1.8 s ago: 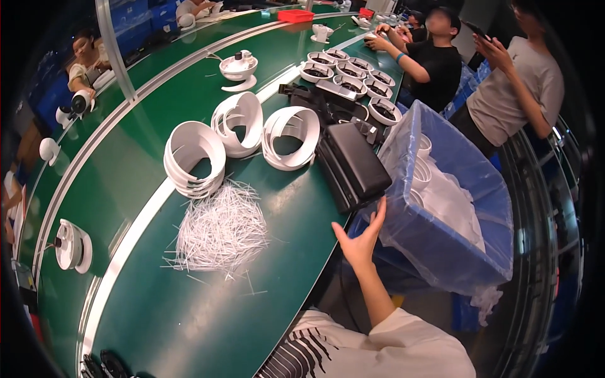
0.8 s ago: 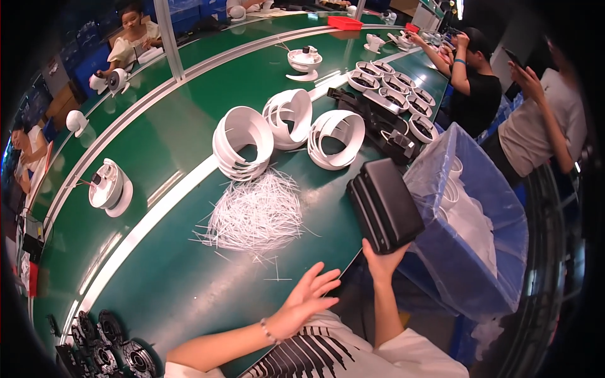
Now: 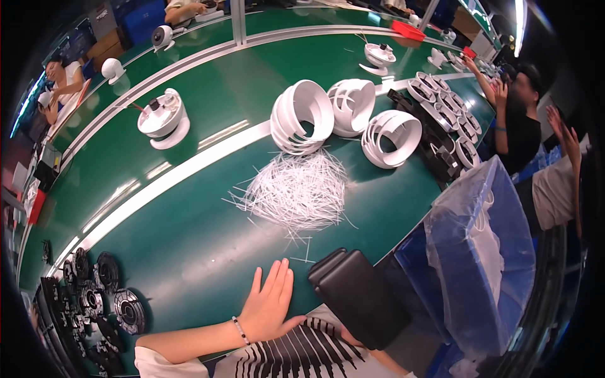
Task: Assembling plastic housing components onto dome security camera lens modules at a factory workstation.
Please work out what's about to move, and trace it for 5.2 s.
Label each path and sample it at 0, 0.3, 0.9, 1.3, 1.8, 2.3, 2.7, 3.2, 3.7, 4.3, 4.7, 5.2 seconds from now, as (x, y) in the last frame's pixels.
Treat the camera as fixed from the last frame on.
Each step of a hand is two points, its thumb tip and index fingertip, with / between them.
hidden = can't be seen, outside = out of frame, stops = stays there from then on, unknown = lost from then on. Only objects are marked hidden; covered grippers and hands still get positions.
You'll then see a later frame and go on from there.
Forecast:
stack of black cases: (359, 298) (347, 291) (322, 281) (328, 260) stops
stack of white housing rings: (468, 242) (468, 242) (468, 242) (468, 242) (468, 242) (453, 243) (458, 242) (468, 240) (520, 188) (430, 179) (430, 177) (430, 173)
left hand: (303, 319)/(288, 273) (301, 303)/(281, 259) (269, 229)/(239, 185) (236, 229)/(217, 189) (240, 226)/(207, 191) (234, 225)/(201, 191) (235, 231)/(208, 191) unknown
right hand: (337, 324)/(345, 305) (331, 320)/(333, 301) (311, 315)/(354, 276) (314, 298)/(374, 262) (500, 241)/(505, 229) (431, 259)/(427, 256) (434, 261)/(424, 254) (467, 256)/(464, 248) (524, 209)/(530, 191) (435, 196)/(438, 195) (435, 190)/(447, 200) (501, 231)/(507, 222)

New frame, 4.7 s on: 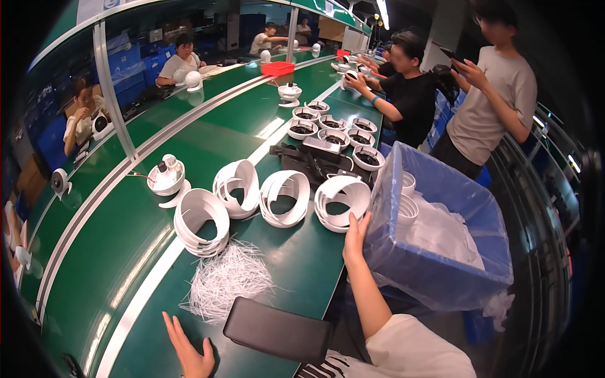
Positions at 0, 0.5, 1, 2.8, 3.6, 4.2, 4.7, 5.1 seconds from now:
stack of white housing rings: (406, 209) (406, 209) (404, 208) (283, 226) (267, 228) stops
right hand: (351, 213)/(369, 211) (428, 213)/(431, 201) (400, 240)/(406, 221) (298, 226)/(295, 221) (288, 245)/(284, 224) (243, 180)/(219, 175) (240, 171)/(236, 169) (295, 147)/(262, 132)

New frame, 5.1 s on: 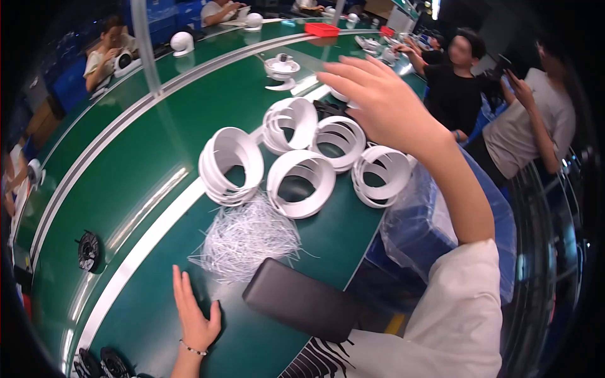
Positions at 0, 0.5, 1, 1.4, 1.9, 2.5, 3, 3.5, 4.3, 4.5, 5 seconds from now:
stack of black cases: (300, 300) (300, 300) (300, 300) (300, 300) (300, 300) (300, 300) (300, 300) (300, 300) (327, 287) (343, 272) (332, 270)
stack of white housing rings: (442, 174) (442, 174) (440, 172) (438, 180) (468, 168) (406, 218) (361, 213) (355, 222) stops
black round lens module: (89, 251) (89, 251) (89, 251) (89, 251) (89, 251) (119, 213) (119, 273) (129, 341) (135, 351) stops
left hand: (212, 304)/(185, 272) (202, 303)/(178, 273) (200, 302)/(181, 271) (201, 301)/(180, 272) (198, 288)/(177, 258) (125, 237)/(117, 222) (126, 307)/(116, 287) (147, 364)/(135, 360) (335, 345)/(297, 308) (335, 330)/(302, 293) (188, 341)/(165, 317)
right hand: (361, 103)/(332, 77) (431, 237)/(427, 215) (429, 195)/(431, 179) (417, 197)/(419, 190) (461, 186)/(467, 166) (425, 230)/(420, 217) (369, 226)/(389, 213) (373, 315)/(386, 266) (325, 331)/(327, 307) (337, 311)/(337, 299) (393, 303)/(410, 284)

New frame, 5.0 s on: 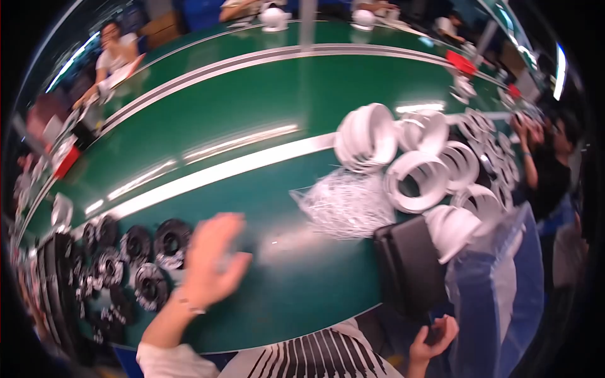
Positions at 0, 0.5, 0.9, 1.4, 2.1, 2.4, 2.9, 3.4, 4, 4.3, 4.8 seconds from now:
black round lens module: (174, 243) (174, 243) (171, 246) (218, 243) (206, 236) (205, 235) (201, 231) (204, 228) (230, 248) (232, 251) (230, 253)
white housing ring: hidden (456, 229) (466, 222) (510, 276) (268, 255) (264, 254) (266, 256) (259, 252) (229, 250) (235, 252) (233, 255)
left hand: (245, 260)/(243, 227) (155, 250)/(154, 218) (167, 234)/(162, 215) (211, 238)/(205, 224) (203, 237)/(195, 226) (195, 238)/(188, 226) (195, 240)/(186, 227) (202, 239)/(190, 227) (197, 231)/(236, 219) (201, 224)/(243, 219) (194, 232)/(244, 226)
right hand: (426, 326)/(449, 315) (473, 219)/(472, 210) (479, 214)/(480, 205) (550, 277)/(560, 267) (270, 304)/(268, 300) (270, 306)/(274, 301) (267, 288)/(279, 237) (262, 282)/(275, 209) (234, 286)/(252, 209) (239, 288)/(251, 212) (243, 290)/(246, 215)

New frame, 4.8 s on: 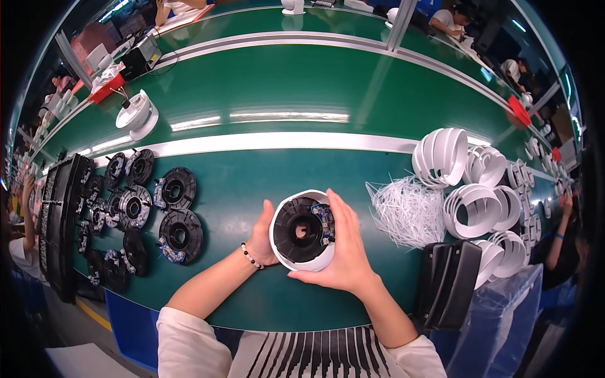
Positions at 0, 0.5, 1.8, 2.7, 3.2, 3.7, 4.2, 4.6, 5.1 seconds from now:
black round lens module: (302, 229) (300, 227) (278, 103) (431, 118) stops
white housing ring: (303, 232) (300, 229) (278, 104) (432, 118) stops
white housing ring: hidden hidden (498, 259) (487, 274) (524, 236) (344, 238) (302, 270) (284, 270) (291, 256)
left hand: (263, 194)/(315, 203) (272, 207)/(312, 203) (260, 96)/(247, 91) (488, 255)/(491, 254) (505, 225)/(506, 204) (325, 269)/(333, 255) (166, 240)/(161, 222) (164, 210)/(155, 186) unknown
right hand: (298, 269)/(334, 194) (290, 263)/(336, 193) (291, 259)/(298, 232) (380, 304)/(392, 290) (373, 296)/(433, 289) (408, 243)/(326, 220) (303, 313)/(309, 242) (307, 336)/(315, 223) (301, 318)/(318, 215)

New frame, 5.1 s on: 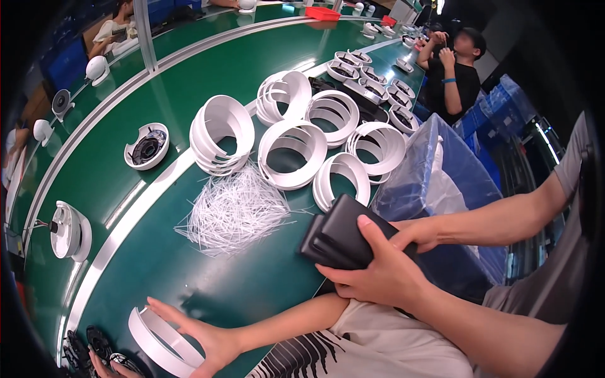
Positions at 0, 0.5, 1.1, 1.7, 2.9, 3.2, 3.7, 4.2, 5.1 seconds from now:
white housing ring: (167, 342) (167, 340) (178, 336) (182, 325) (159, 305) (169, 317) (168, 304) (155, 325) (158, 312)
black round lens module: (128, 367) (128, 367) (128, 367) (128, 367) (162, 301) (170, 321) (170, 312) (154, 324) (157, 313)
right hand: outside/(151, 300) outside/(153, 295) (214, 366)/(158, 299) (216, 344)/(163, 286) (190, 329)/(146, 256) (199, 341)/(146, 270) (192, 318)/(140, 261) (188, 344)/(127, 289) (186, 337)/(131, 278)

